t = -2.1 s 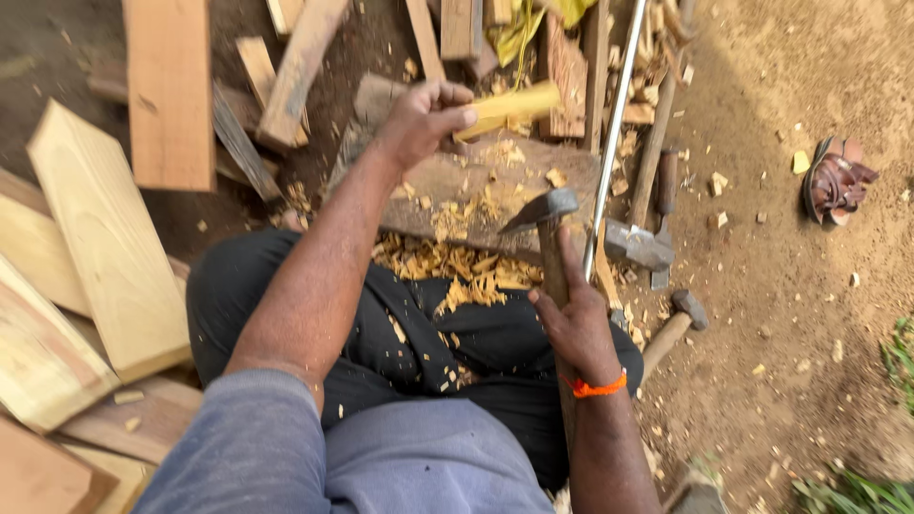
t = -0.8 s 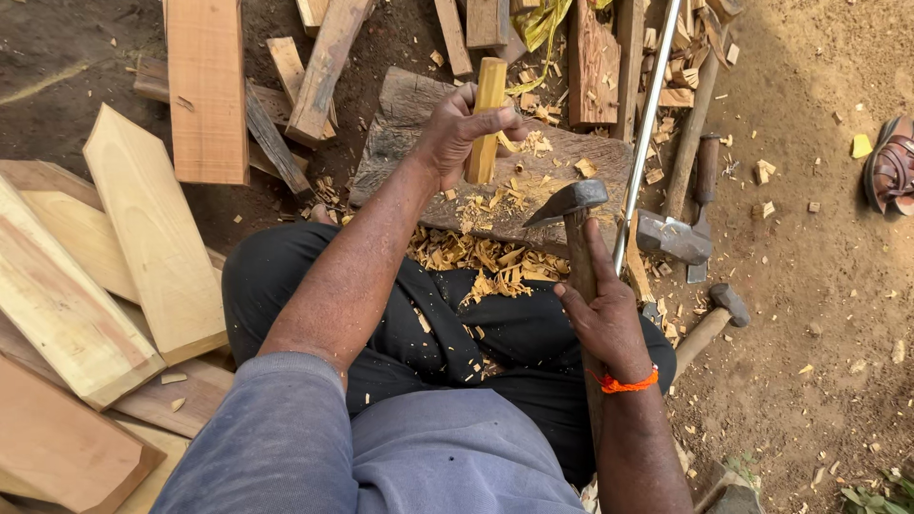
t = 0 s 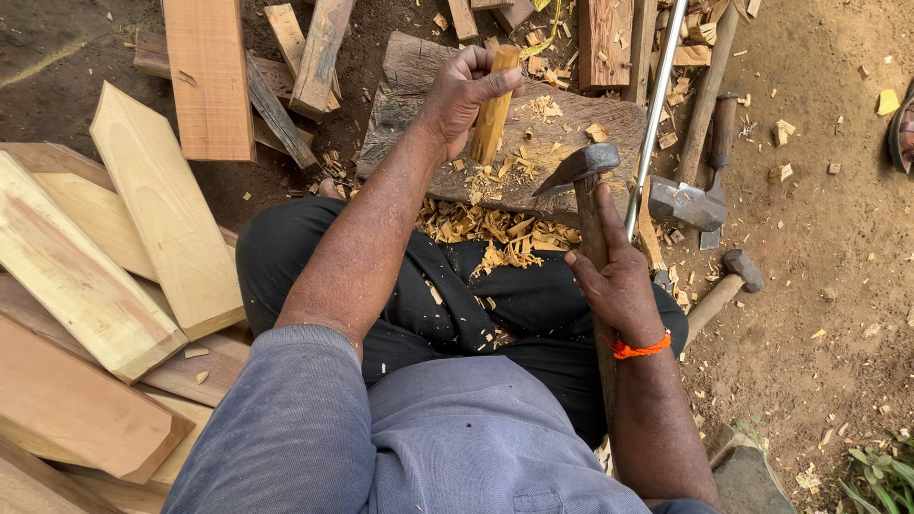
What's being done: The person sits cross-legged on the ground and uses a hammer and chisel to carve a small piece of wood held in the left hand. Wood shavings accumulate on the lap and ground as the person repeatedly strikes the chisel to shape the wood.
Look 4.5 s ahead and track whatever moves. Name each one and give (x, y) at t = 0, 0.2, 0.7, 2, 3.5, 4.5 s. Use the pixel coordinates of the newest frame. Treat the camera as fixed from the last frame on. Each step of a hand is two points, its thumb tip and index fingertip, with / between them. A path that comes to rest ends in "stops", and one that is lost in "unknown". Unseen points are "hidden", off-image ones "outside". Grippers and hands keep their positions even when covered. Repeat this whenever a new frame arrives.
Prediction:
small yellow wooden peg: (494, 106) (494, 104) (501, 107) (498, 154) (500, 153) (494, 162)
adze hammer with wooden handle: (593, 228) (594, 228) (592, 230) (585, 223) (624, 203) (586, 201)
left hand: (514, 78)/(503, 68) (521, 81)/(503, 66) (532, 108)/(494, 73) (518, 106)/(513, 123) (524, 103)/(513, 121) (524, 113)/(511, 128)
right hand: (568, 259)/(606, 188) (569, 260)/(606, 190) (568, 259)/(603, 188) (562, 261)/(596, 186) (588, 248)/(646, 160) (555, 247)/(587, 161)

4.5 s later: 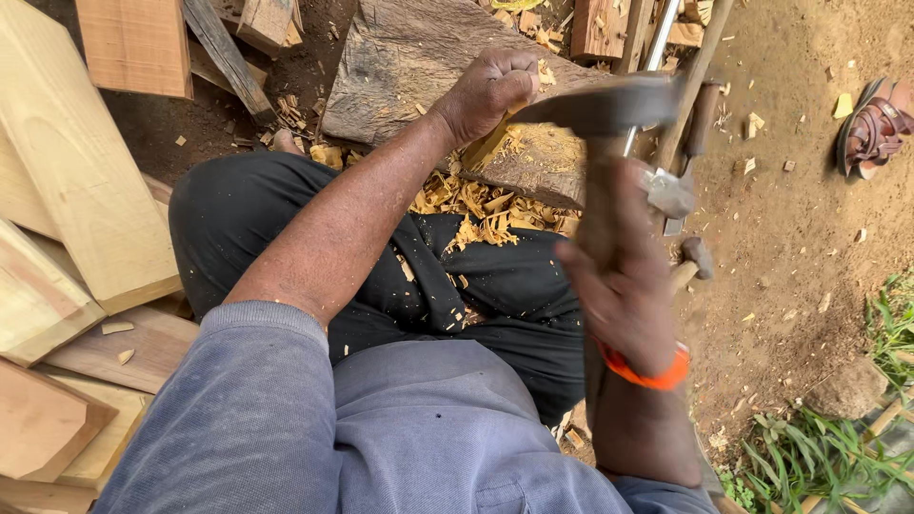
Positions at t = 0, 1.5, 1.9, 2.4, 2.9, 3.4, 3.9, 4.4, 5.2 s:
small yellow wooden peg: (490, 136) (488, 143) (492, 127) outside (498, 46) (502, 83) (497, 113) (488, 107) (486, 112)
adze hammer with wooden handle: (606, 207) (586, 201) (657, 219) (601, 220) (593, 218) (591, 214) (657, 213) (624, 196) (567, 189)
left hand: (530, 83)/(513, 99) (522, 81)/(503, 98) (539, 61)/(500, 82) (552, 26)/outside (514, 101)/(536, 20) (539, 54)/(532, 42) (525, 62)/(520, 84) (504, 41)/(509, 71) (505, 45)/(510, 81)
right hand: (560, 250)/(619, 165) (548, 245)/(597, 163) (604, 245)/(717, 173) (570, 254)/(622, 176) (562, 248)/(615, 174) (563, 251)/(616, 175) (597, 262)/(691, 175) (577, 252)/(648, 174) (538, 232)/(589, 135)

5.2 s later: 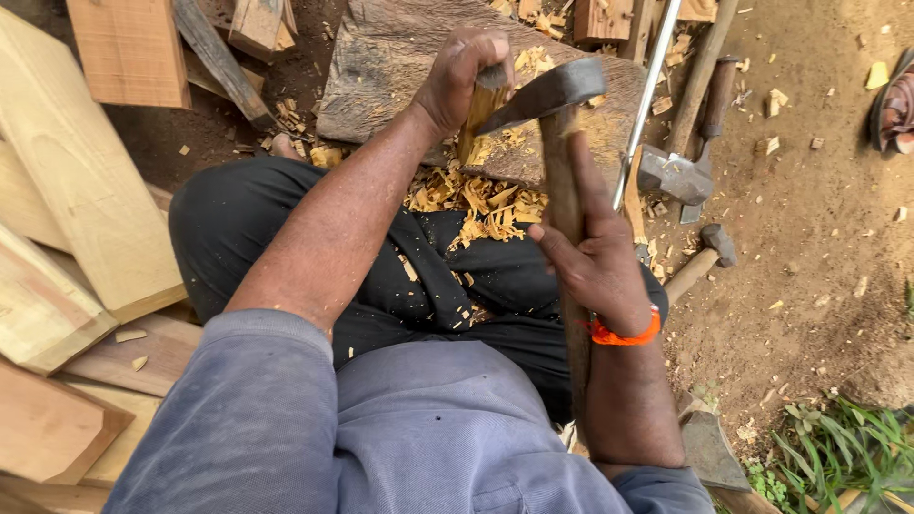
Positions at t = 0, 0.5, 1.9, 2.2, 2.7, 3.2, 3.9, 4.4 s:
adze hammer with wooden handle: (564, 186) (560, 197) (545, 200) (591, 196) (564, 193) (557, 206) (598, 190) (607, 195)
left hand: (497, 42)/(505, 78) (497, 43)/(497, 71) (502, 58)/(497, 76) (499, 62)/(495, 77) (501, 57)/(494, 75) (520, 62)/(512, 78) (514, 58)/(509, 78) (517, 55)/(504, 74)
right hand: (535, 230)/(584, 130) (533, 244)/(571, 154) (520, 238)/(555, 150) (554, 240)/(613, 149) (530, 236)/(571, 143) (533, 241)/(564, 160) (563, 235)/(618, 161) (568, 243)/(628, 167)

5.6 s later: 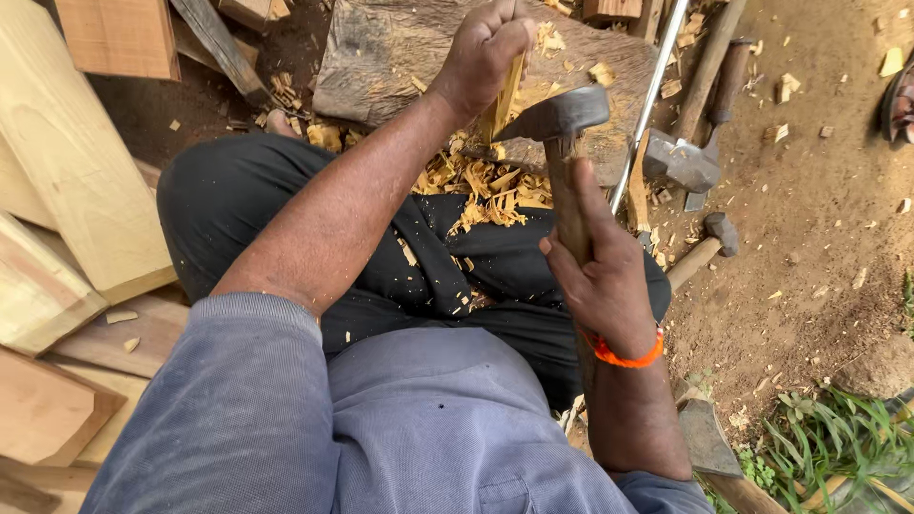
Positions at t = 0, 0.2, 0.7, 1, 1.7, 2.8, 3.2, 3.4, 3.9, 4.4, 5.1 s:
adze hammer with wooden handle: (570, 207) (540, 195) (600, 195) (570, 182) (663, 200) (605, 188) (688, 204) (557, 190) (580, 182) (574, 184) (539, 191)
left hand: (525, 34)/(514, 51) (531, 31)/(517, 50) (525, 37)/(519, 54) (528, 49)/(524, 63) (530, 55)/(519, 62) (530, 55)/(518, 62) (527, 53)/(520, 62) (528, 38)/(518, 48) (532, 47)/(523, 57) (528, 40)/(521, 47) (523, 43)/(520, 49)
right hand: (548, 241)/(585, 156) (529, 241)/(555, 154) (572, 241)/(622, 157) (545, 219)/(590, 126) (608, 245)/(713, 160) (559, 231)/(604, 139) (609, 234)/(727, 147) (540, 226)/(567, 135) (547, 225)/(589, 133) (547, 238)/(589, 149) (525, 233)/(553, 147)

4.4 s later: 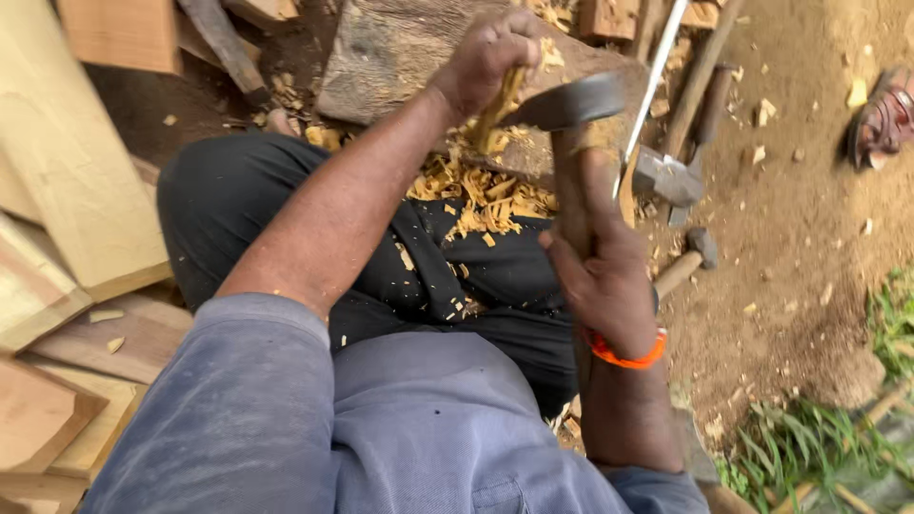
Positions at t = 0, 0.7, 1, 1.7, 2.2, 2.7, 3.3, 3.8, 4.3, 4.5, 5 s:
small yellow wooden peg: (498, 106) (499, 107) (503, 95) (455, 287) (516, 290) (577, 276) (582, 274) (587, 279) (589, 280) (598, 282) (609, 289)
adze hammer with wooden handle: (573, 196) (539, 201) (570, 203) (627, 251) stops
left hand: (532, 57)/(525, 64) (527, 60)/(523, 65) (529, 41)/(525, 52) (474, 270)/(479, 274) (420, 391)/(426, 347) (365, 346)/(371, 305) (384, 281)/(387, 250) (418, 279)/(424, 252) (450, 256)/(454, 232) (456, 259)/(460, 234) (513, 325)/(521, 301)
right hand: (548, 246)/(591, 162) (526, 241)/(556, 158) (543, 245)/(583, 159) (439, 321)/(453, 269) (485, 295)/(491, 277) (538, 270)/(552, 255) (543, 272)/(556, 257) (549, 270)/(562, 254) (552, 280)/(562, 262) (562, 282)/(569, 263) (569, 283)/(579, 268)

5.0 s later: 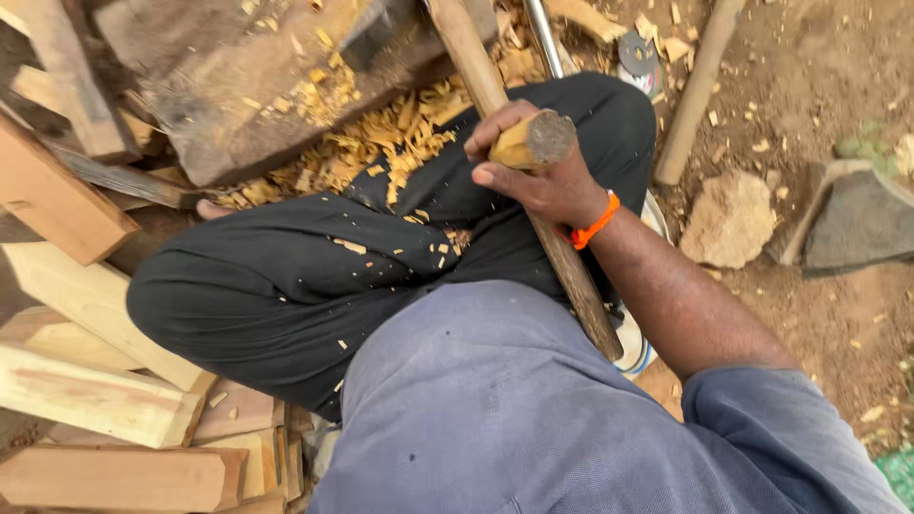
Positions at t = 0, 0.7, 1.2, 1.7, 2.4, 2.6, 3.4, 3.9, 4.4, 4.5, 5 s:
small yellow wooden peg: (533, 141) (329, 38) outside outside (326, 23) (338, 24) (347, 25) (356, 28) stops
adze hammer with wooden handle: (487, 89) (487, 89) (501, 46) (490, 36) (427, 42) (394, 57) (426, 35) (384, 55) (378, 64) (366, 76) (361, 106)
left hand: (442, 261)/(446, 226) outside outside outside outside outside outside outside outside outside outside
right hand: (472, 174)/(476, 146) (406, 112)/(407, 12) (518, 83)/outside (517, 93)/outside (493, 120)/outside (459, 121)/outside (480, 112)/outside (447, 120)/outside (448, 118)/outside (434, 126)/outside (436, 143)/(350, 19)

